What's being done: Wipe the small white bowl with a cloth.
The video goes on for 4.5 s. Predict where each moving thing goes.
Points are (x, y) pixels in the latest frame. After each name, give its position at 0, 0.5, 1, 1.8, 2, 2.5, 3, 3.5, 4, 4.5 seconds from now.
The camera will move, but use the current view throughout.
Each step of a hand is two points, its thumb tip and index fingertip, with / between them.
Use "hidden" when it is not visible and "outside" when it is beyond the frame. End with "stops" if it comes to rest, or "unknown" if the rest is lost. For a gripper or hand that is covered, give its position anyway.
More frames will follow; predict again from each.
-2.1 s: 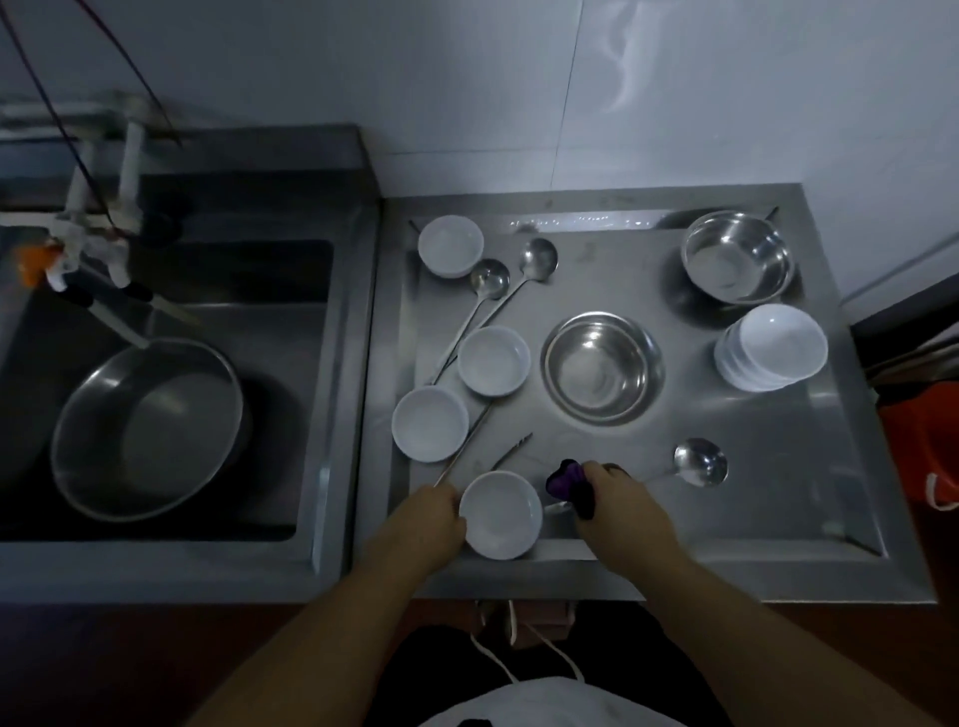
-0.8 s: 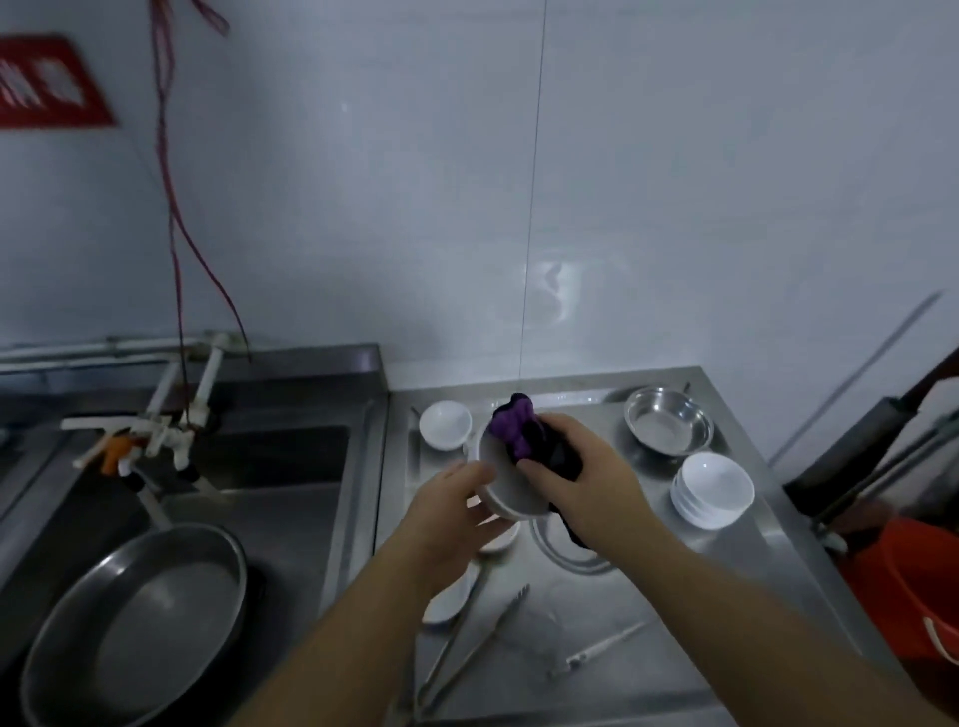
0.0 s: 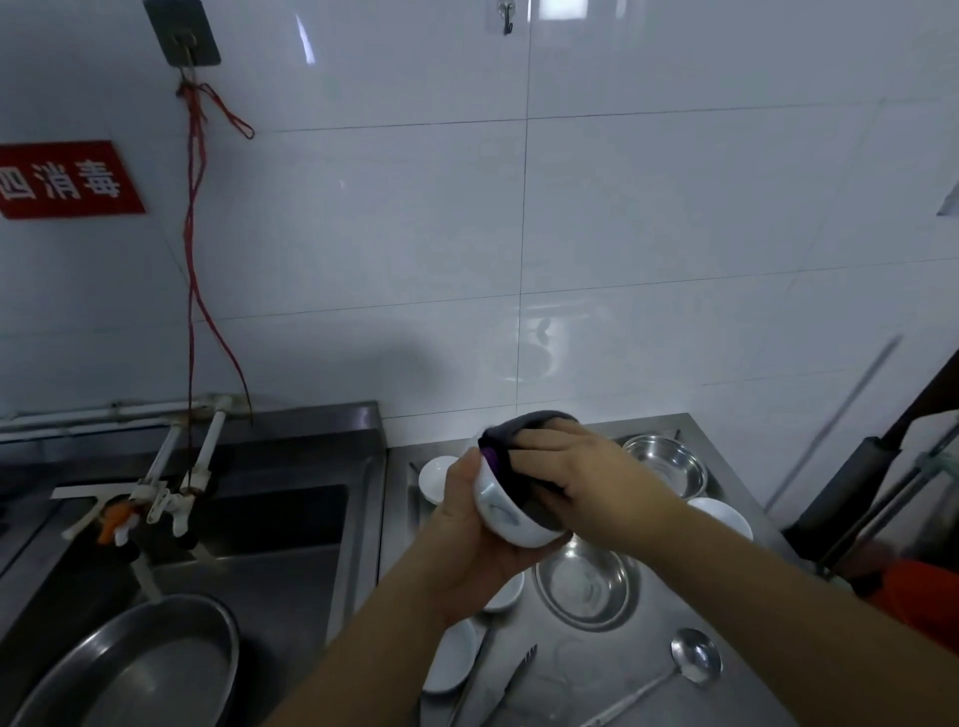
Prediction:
purple and black cloth: (517, 450) (573, 531) (545, 478) (567, 472) (586, 544) (582, 529) (578, 554) (529, 452) (580, 403) (592, 421)
small white bowl: (512, 498) (504, 482) (508, 479) (524, 489) (530, 491) (539, 472) (521, 450) (524, 506) (544, 478) (540, 459)
left hand: (497, 446)/(537, 456) (518, 457)/(521, 452) (533, 462)/(530, 440) (543, 466)/(528, 443) (555, 489)/(530, 439) (506, 438)/(513, 444) (474, 449)/(498, 442) (521, 465)/(540, 456) (514, 470)/(540, 451) (519, 449)/(541, 418)
right hand: (529, 476)/(495, 462) (521, 481)/(520, 494) (527, 433)/(522, 435) (536, 455)/(533, 448) (547, 467)/(527, 475) (562, 423)/(529, 443) (576, 441)/(536, 478) (515, 487)/(501, 448) (579, 373)/(562, 382) (588, 388)/(567, 398)

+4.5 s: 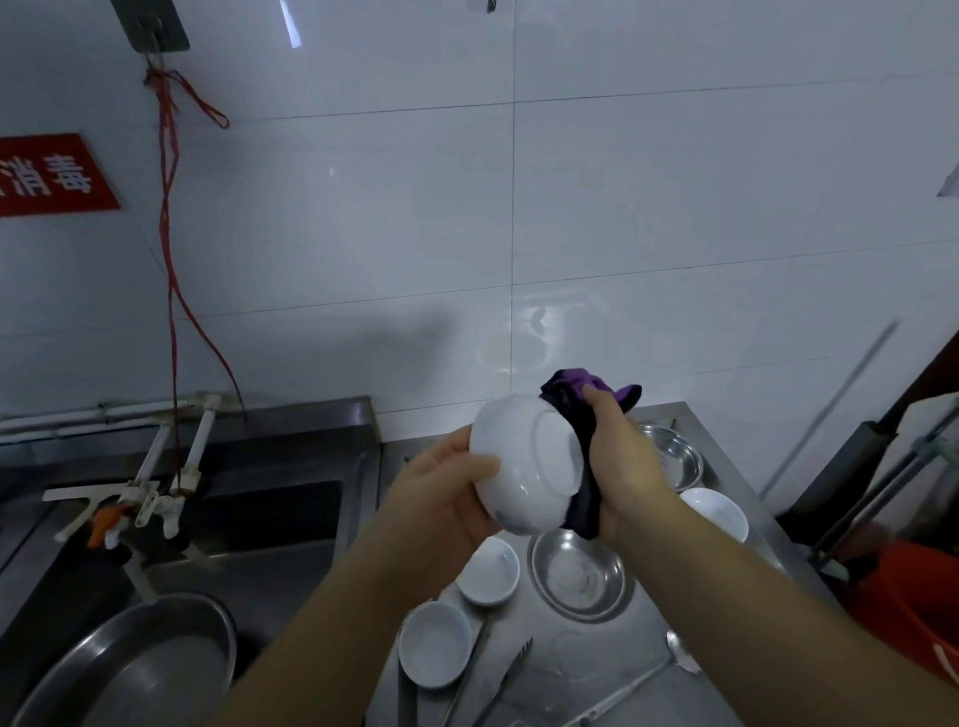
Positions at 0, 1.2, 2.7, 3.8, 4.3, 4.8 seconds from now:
purple and black cloth: (581, 420) (594, 435) (684, 545) (867, 596) (825, 605) (822, 602)
small white bowl: (526, 463) (543, 435) (634, 506) (807, 595) (770, 609) (754, 608)
left hand: (503, 454)/(527, 419) (541, 460)/(567, 448) (588, 490)/(580, 458) (763, 579)/(759, 570) (727, 598)/(728, 595) (717, 597)/(718, 596)
right hand: (577, 386)/(556, 396) (590, 405)/(568, 410) (679, 483)/(673, 478) (841, 594)/(845, 574) (813, 616)/(819, 608) (802, 589)/(808, 591)

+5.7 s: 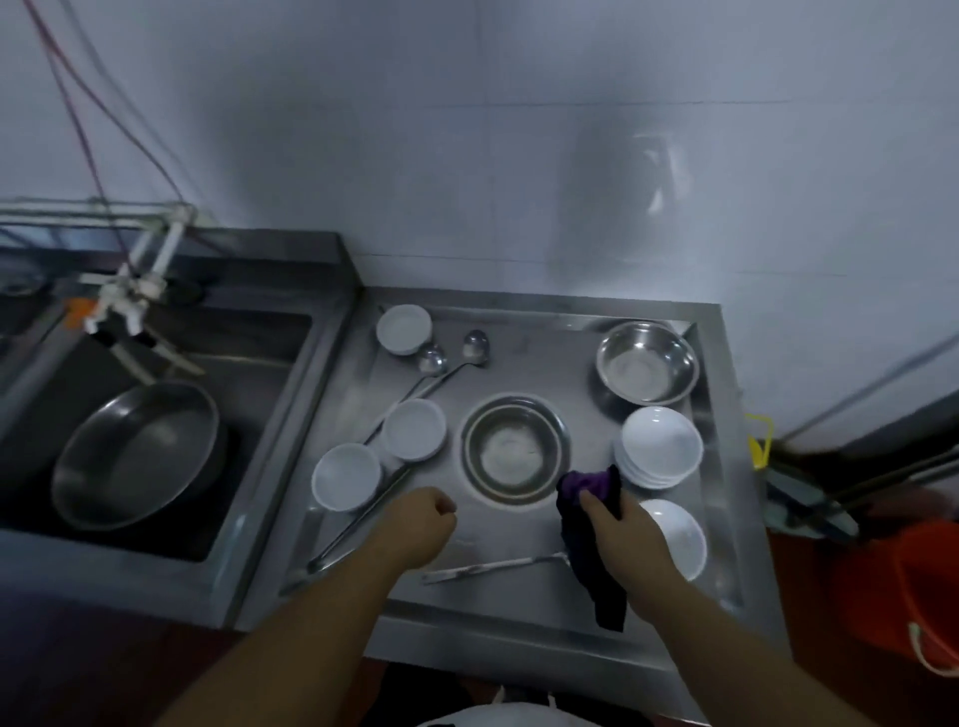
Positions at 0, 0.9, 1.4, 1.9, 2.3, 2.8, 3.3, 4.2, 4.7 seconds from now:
purple and black cloth: (589, 532) (402, 513) (401, 516) (336, 411) (350, 304) (391, 303) (439, 407) (429, 295) (392, 366)
small white bowl: (346, 477) (347, 475) (346, 476) (356, 430) (367, 328) (406, 352) (392, 326) (417, 324) (399, 328)
left hand: (448, 512)/(454, 507) (313, 493)/(312, 507) (321, 484)/(320, 500) (318, 434)/(330, 438) (328, 307)/(360, 321) (355, 267)/(435, 291) (349, 275)/(412, 281) (368, 274)/(436, 279) (353, 269)/(435, 290)
right hand: (585, 488)/(582, 491) (407, 478)/(409, 484) (416, 483)/(417, 479) (332, 409)/(334, 389) (338, 324)/(338, 294) (405, 335)/(348, 292) (377, 324)/(373, 340) (402, 309)/(402, 304) (376, 271)/(340, 296)

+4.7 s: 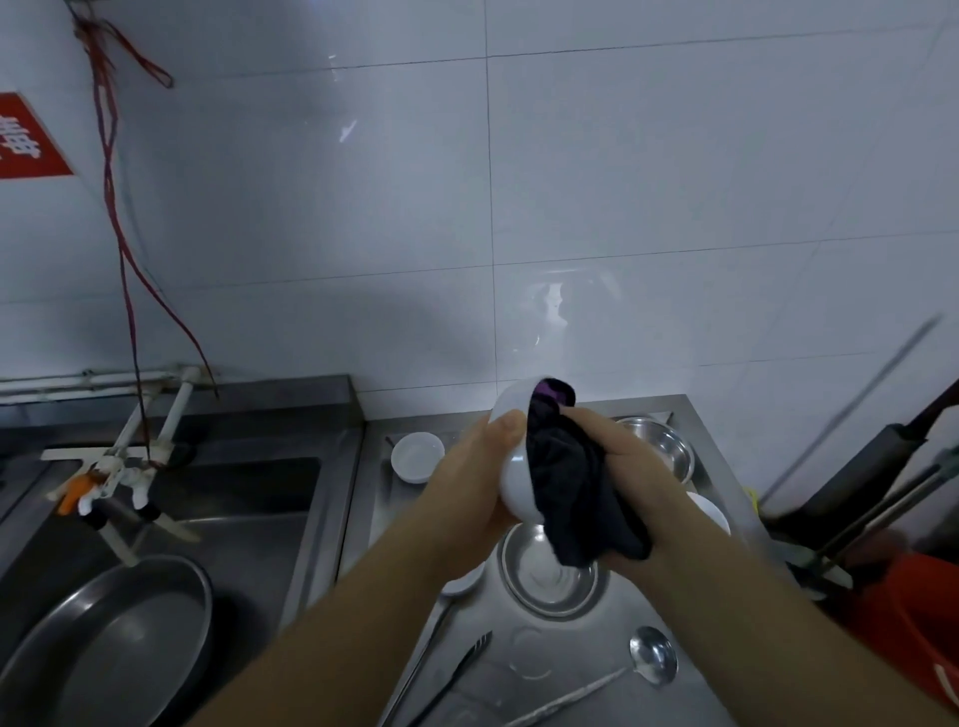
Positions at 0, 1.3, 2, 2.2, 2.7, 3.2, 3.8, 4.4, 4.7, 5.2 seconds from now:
purple and black cloth: (575, 483) (593, 508) (592, 421) (548, 414) (584, 386) (596, 400) (592, 439) (587, 449) (606, 406) (599, 406)
small white bowl: (518, 453) (555, 432) (502, 447) (526, 480) (547, 457) (554, 442) (555, 434) (546, 417) (559, 431) (579, 465)
left hand: (531, 410)/(559, 417) (496, 428)/(527, 467) (488, 428)/(504, 421) (518, 428)/(535, 417) (515, 437)/(542, 418) (518, 409)/(535, 397) (538, 441)/(560, 415) (561, 453)/(572, 435) (568, 464)/(580, 442) (586, 439)/(585, 419)
right hand: (546, 409)/(516, 433) (602, 388)/(544, 413) (593, 404)/(590, 379) (540, 440)/(536, 412) (589, 365)/(554, 381) (599, 381)/(560, 389) (599, 396)/(561, 405) (586, 422)/(561, 419) (602, 403)/(587, 390) (599, 444)/(580, 406)

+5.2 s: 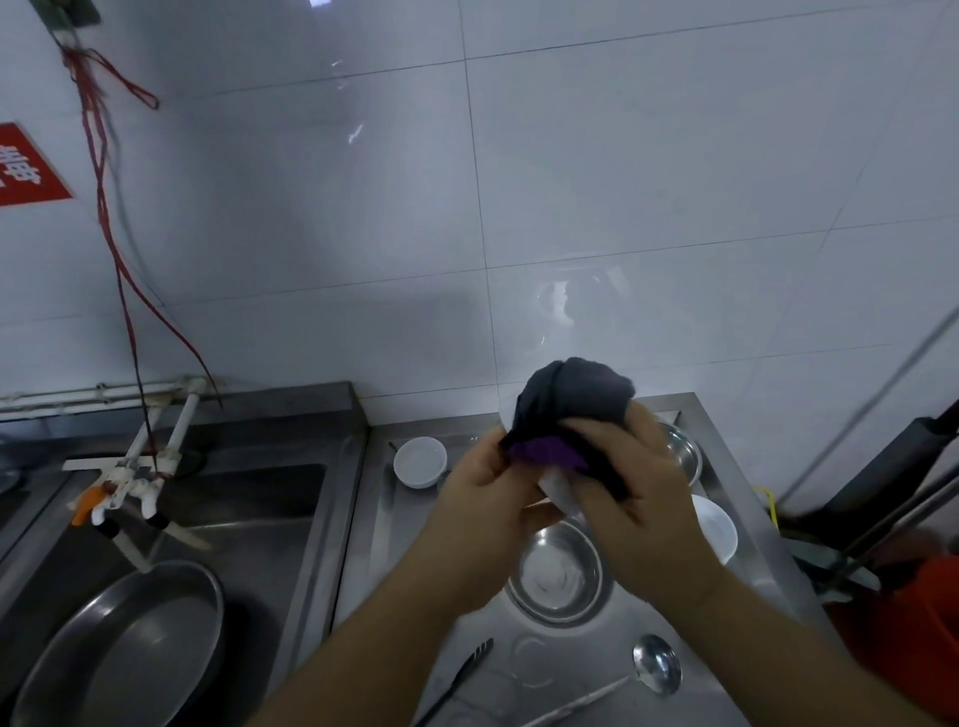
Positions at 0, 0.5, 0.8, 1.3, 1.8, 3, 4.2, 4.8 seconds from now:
purple and black cloth: (566, 420) (634, 424) (657, 481) (652, 605) (773, 665) (803, 610) (698, 596) (549, 620)
small white bowl: (551, 480) (601, 472) (588, 496) (607, 556) (686, 608) (738, 634) stops
left hand: (556, 453)/(560, 431) (637, 513)/(625, 524) (619, 550)/(623, 522) (548, 529)/(555, 516) (636, 580)/(649, 579) (703, 620)/(705, 611) (600, 618)/(596, 610) (431, 620)/(435, 622)
right hand: (568, 459)/(546, 421) (644, 415)/(624, 405) (613, 483)/(632, 457) (650, 550)/(661, 539) (733, 616)/(765, 616) (799, 640)/(810, 638) (699, 612)/(710, 602) (528, 591)/(539, 593)

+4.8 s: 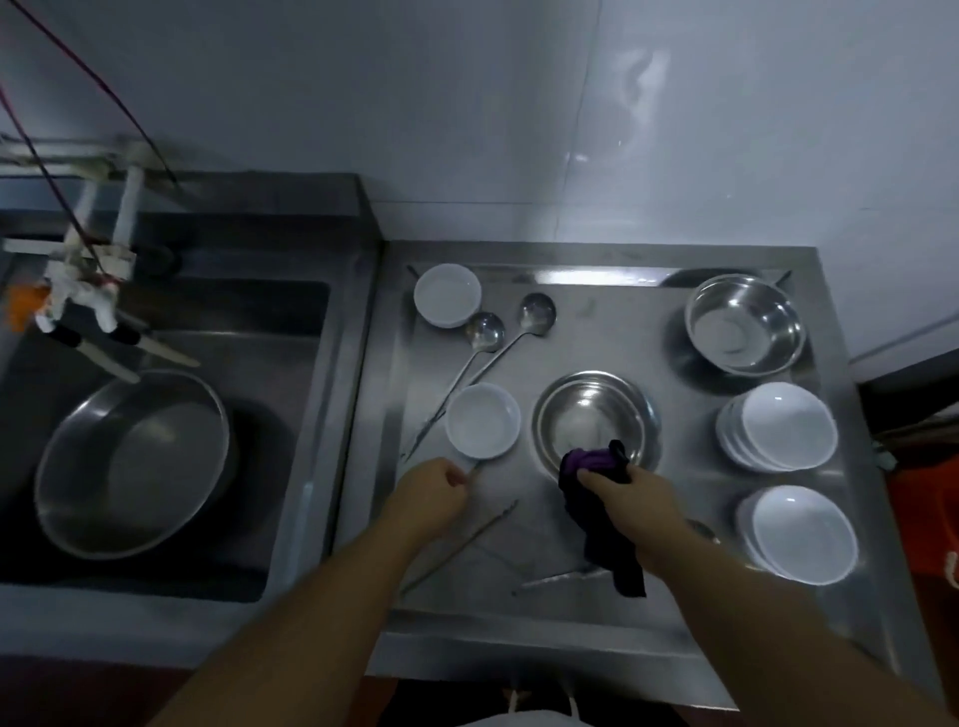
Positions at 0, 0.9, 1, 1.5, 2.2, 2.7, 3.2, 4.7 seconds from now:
purple and black cloth: (598, 507) (562, 501) (564, 491) (595, 365) (500, 466) (361, 349) (411, 648) (443, 424)
small white bowl: (482, 420) (484, 416) (481, 410) (530, 405) (440, 446) (354, 410) (367, 422) (387, 489)
left hand: (459, 484)/(462, 483) (460, 423)/(461, 428) (460, 417)/(460, 418) (515, 423)/(523, 416) (404, 469)/(480, 364) (261, 369)/(395, 341) (304, 443)/(404, 344) (343, 489)/(425, 411)
right hand: (578, 473)/(588, 474) (569, 452)/(571, 455) (575, 441)/(579, 440) (586, 412)/(592, 354) (474, 506)/(446, 483) (368, 401)/(332, 342) (288, 519)/(318, 520) (402, 466)/(414, 469)

